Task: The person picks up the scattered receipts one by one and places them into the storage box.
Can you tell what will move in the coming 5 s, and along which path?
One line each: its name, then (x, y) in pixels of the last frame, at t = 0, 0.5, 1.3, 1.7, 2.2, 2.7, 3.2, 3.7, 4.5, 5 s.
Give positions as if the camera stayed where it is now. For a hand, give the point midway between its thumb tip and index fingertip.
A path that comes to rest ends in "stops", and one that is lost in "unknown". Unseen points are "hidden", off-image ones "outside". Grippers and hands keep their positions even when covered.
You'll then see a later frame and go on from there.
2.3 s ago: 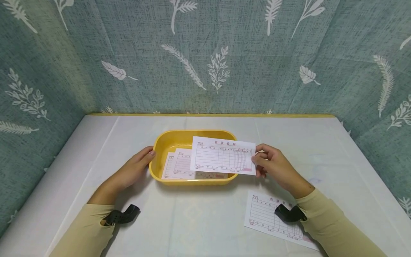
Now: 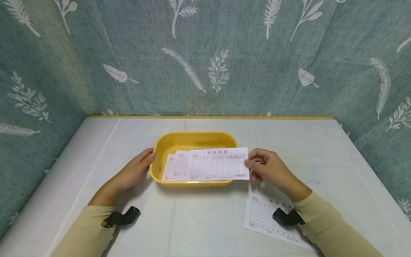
white printed paper receipt: (219, 164) (216, 163) (213, 164) (213, 164) (206, 164) (203, 166) stops
right hand: (239, 163) (236, 164) (233, 165) (233, 165) (228, 164) (225, 165) (231, 164) (245, 174) (246, 191) (247, 195)

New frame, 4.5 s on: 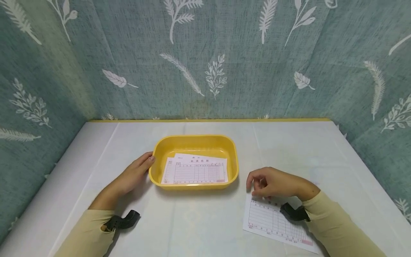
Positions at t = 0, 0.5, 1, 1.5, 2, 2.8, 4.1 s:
right hand: (245, 193) (245, 197) (246, 199) (246, 199) (245, 198) (247, 197) (257, 201)

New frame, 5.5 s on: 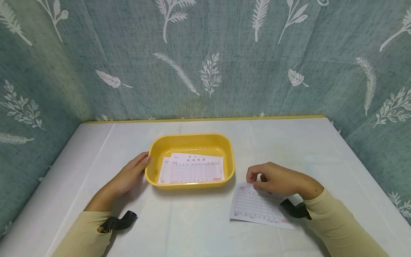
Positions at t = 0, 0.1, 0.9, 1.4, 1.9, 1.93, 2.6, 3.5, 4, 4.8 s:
white printed paper receipt: (263, 206) (262, 205) (235, 187) (220, 169) (212, 165) (212, 164) (212, 163) (204, 162) (200, 164) (199, 165)
right hand: (246, 186) (244, 184) (233, 169) (218, 152) (205, 145) (205, 145) (202, 146) (193, 147) (190, 149) (189, 149)

